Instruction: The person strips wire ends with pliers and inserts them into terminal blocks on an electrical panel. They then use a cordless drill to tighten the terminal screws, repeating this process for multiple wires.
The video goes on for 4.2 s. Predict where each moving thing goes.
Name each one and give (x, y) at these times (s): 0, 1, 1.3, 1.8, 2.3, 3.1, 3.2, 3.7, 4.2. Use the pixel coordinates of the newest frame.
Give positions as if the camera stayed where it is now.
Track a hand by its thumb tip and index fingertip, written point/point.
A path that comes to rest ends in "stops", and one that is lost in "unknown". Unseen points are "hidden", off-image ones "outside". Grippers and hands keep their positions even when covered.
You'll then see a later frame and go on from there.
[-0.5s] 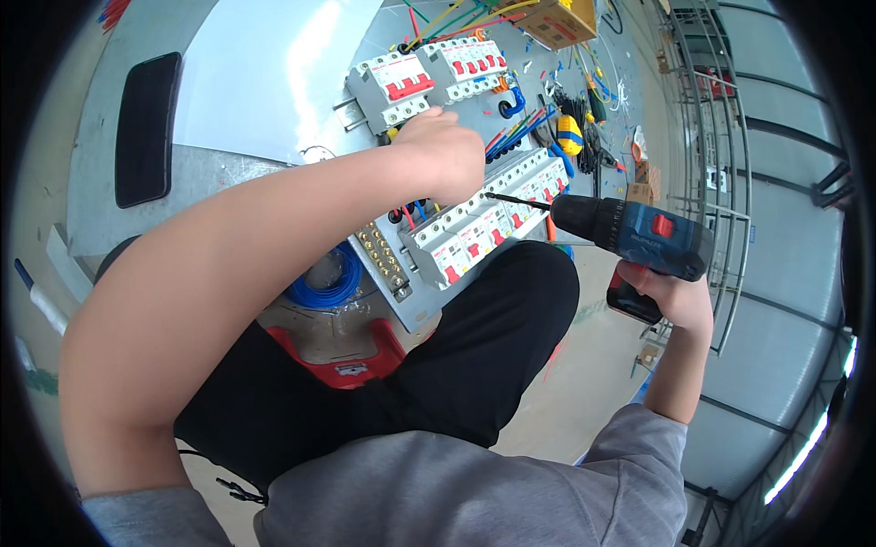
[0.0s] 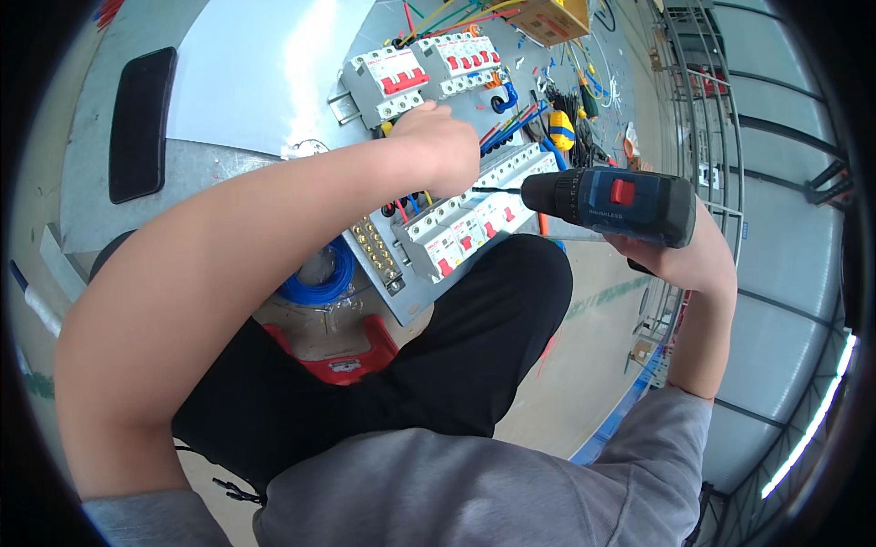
blue and black cordless drill: (613, 202) (685, 228) (640, 229) (641, 218) stops
electrical panel with circuit breakers: (438, 200) (438, 200) (438, 200) (438, 200) (438, 200) (438, 200) (438, 200) (441, 173) (449, 180)
short red wire: (489, 134) (489, 134) (489, 134) (489, 134) (470, 150) (472, 147) (473, 147) (474, 145) hidden
left hand: (448, 166)/(443, 177) (426, 139)/(437, 143) (429, 137)/(429, 133) (425, 148)/(422, 148) (419, 139)/(428, 140) (428, 136)/(429, 138) (424, 134)/(425, 136) (443, 114)/(441, 98) (450, 157)/(423, 135)
right hand: (612, 246)/(612, 206) (662, 213)/(666, 196) (621, 215)/(626, 209) (592, 233)/(603, 234) (460, 169)/(464, 172) (443, 148)/(466, 145) (440, 146)/(463, 141) (482, 127)/(487, 112) (458, 108)/(461, 107)

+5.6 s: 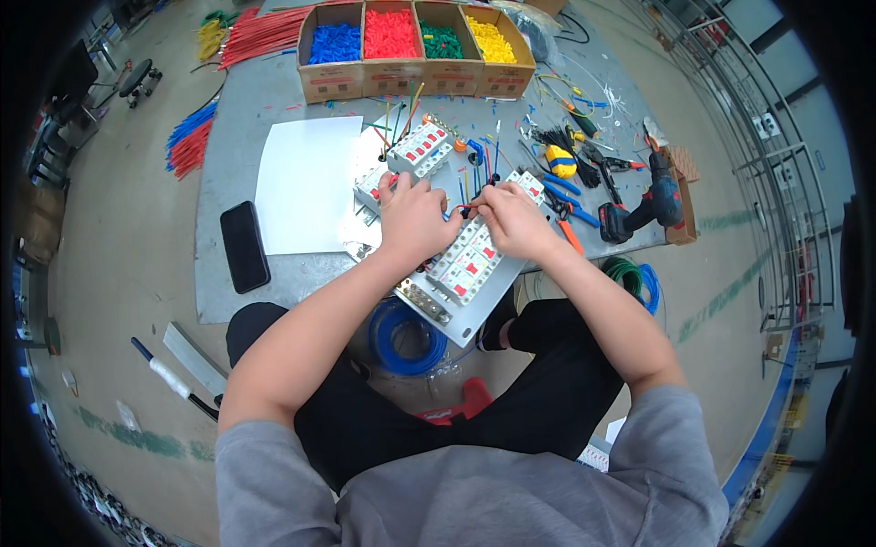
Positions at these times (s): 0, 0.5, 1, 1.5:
right hand: (484, 210)/(481, 208) (479, 204)/(482, 205) (464, 199)/(465, 199) (477, 210)/(484, 210)

